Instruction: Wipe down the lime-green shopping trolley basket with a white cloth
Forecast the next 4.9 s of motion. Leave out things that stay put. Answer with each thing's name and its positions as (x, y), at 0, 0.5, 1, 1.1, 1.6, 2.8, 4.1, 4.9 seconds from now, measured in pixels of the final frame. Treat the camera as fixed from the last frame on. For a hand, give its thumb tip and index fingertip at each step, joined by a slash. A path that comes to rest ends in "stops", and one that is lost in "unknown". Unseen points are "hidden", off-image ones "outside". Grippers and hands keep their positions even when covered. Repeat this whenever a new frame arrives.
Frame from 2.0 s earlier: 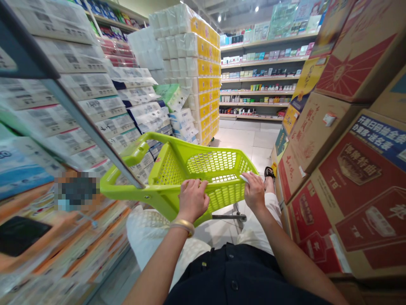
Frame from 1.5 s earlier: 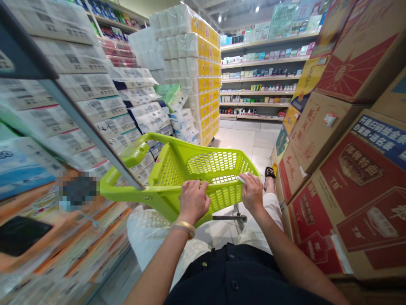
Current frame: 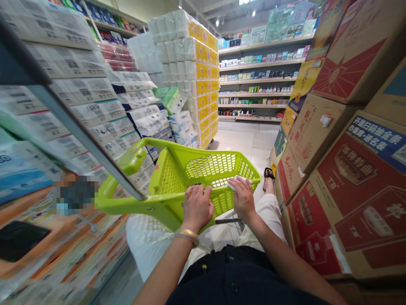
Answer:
white cloth: (234, 182) (230, 184) (228, 185) (232, 183) (235, 182) (230, 185) (232, 184) (243, 181)
right hand: (236, 190)/(227, 181) (235, 190)/(226, 183) (233, 191)/(224, 183) (236, 189)/(227, 182) (237, 189)/(229, 182) (234, 190)/(225, 183) (236, 190)/(227, 182) (243, 187)/(235, 179)

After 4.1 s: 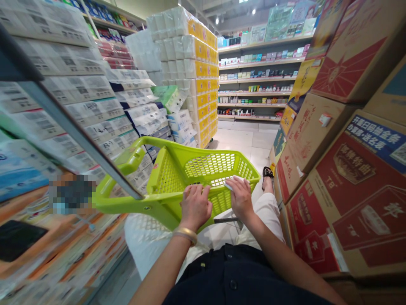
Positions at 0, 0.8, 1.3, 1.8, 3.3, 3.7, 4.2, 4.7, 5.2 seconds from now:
white cloth: (231, 183) (242, 180) (240, 181) (233, 182) (229, 184) (233, 182) (229, 184) (229, 184) (234, 183)
right hand: (235, 189)/(226, 181) (242, 186)/(234, 178) (241, 186)/(232, 179) (236, 188)/(227, 181) (234, 190)/(225, 182) (237, 189)/(228, 181) (235, 189)/(226, 182) (235, 189)/(226, 182) (238, 188)/(229, 181)

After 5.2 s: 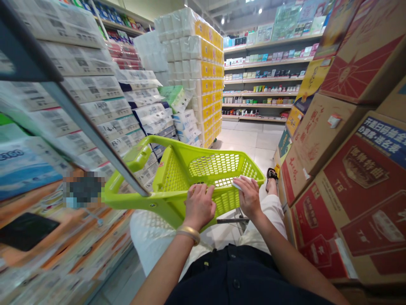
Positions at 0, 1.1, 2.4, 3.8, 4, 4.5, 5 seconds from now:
lime-green shopping trolley: (194, 179) (199, 170) (208, 162) (211, 163) (211, 163) (210, 159) (210, 153)
white cloth: (239, 183) (249, 180) (231, 196) (246, 183) (223, 193) (229, 188) (238, 176)
left hand: (210, 201)/(214, 189) (212, 193)/(214, 182) (214, 187)/(220, 173) (215, 203)/(216, 193) (215, 203)/(215, 193) (211, 200)/(212, 189) (210, 192)/(211, 182)
right hand: (242, 188)/(233, 181) (249, 185)/(243, 178) (234, 201)/(224, 195) (243, 190)/(235, 183) (229, 199)/(219, 192) (232, 194)/(222, 188) (237, 183)/(229, 176)

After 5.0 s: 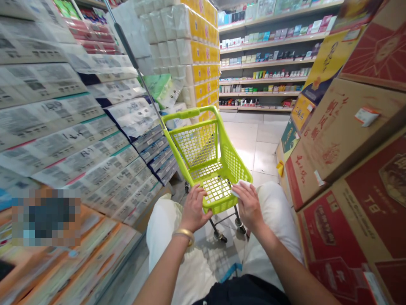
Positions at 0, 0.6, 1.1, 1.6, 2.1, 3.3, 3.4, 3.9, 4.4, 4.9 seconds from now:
lime-green shopping trolley: (206, 159) (205, 153) (207, 151) (207, 151) (204, 150) (208, 166) (207, 167) (207, 171) stops
white cloth: (240, 188) (234, 181) (230, 182) (233, 182) (230, 183) (241, 201) (226, 209) (220, 217) (214, 220) (215, 221)
left hand: (208, 208)/(208, 197) (204, 199)/(204, 188) (203, 198)/(203, 188) (205, 199)/(205, 186) (206, 200)/(206, 187) (208, 218)/(208, 200) (208, 220)/(207, 200) (206, 223)/(204, 203) stops
right hand: (239, 198)/(230, 189) (230, 193)/(222, 184) (228, 194)/(218, 185) (230, 194)/(221, 185) (225, 195)/(217, 186) (235, 213)/(224, 202) (228, 219)/(216, 209) (226, 225)/(214, 215) (219, 230)/(205, 222) (220, 232)/(207, 222)

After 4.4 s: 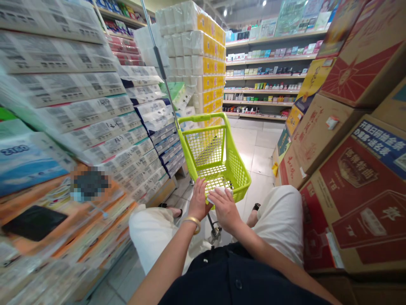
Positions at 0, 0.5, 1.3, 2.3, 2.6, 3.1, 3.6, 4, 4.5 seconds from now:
white cloth: (216, 194) (217, 194) (235, 187) (225, 193) (238, 186) (229, 191) (226, 193) (227, 191) (218, 196)
right hand: (219, 201)/(210, 195) (221, 203)/(211, 195) (233, 197)/(224, 188) (228, 201)/(218, 193) (236, 196)/(227, 188) (229, 200)/(219, 194) (229, 201)/(219, 194) (227, 200)/(217, 194) (220, 205)/(209, 198)

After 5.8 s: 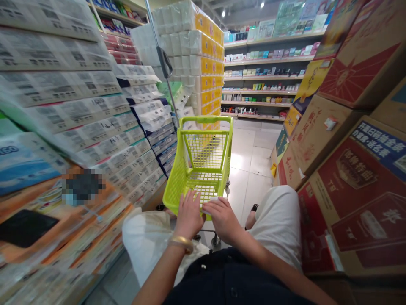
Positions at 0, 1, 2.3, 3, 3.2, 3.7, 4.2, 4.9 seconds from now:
lime-green shopping trolley: (201, 168) (204, 173) (213, 173) stops
white cloth: (209, 204) (218, 194) (227, 186) (211, 204) (224, 185) (223, 183) (221, 185) (216, 189)
left hand: (199, 213)/(201, 195) (212, 224)/(204, 227) (211, 223)/(199, 226) (208, 221)/(198, 223) (207, 219)/(197, 220) (195, 204)/(195, 212) (194, 204)/(196, 212) (190, 208)/(196, 211)
right hand: (211, 214)/(200, 210) (219, 207)/(209, 207) (226, 198)/(215, 195) (213, 217)/(201, 217) (221, 197)/(210, 195) (221, 194)/(210, 191) (219, 197)/(207, 194) (217, 199)/(206, 198)

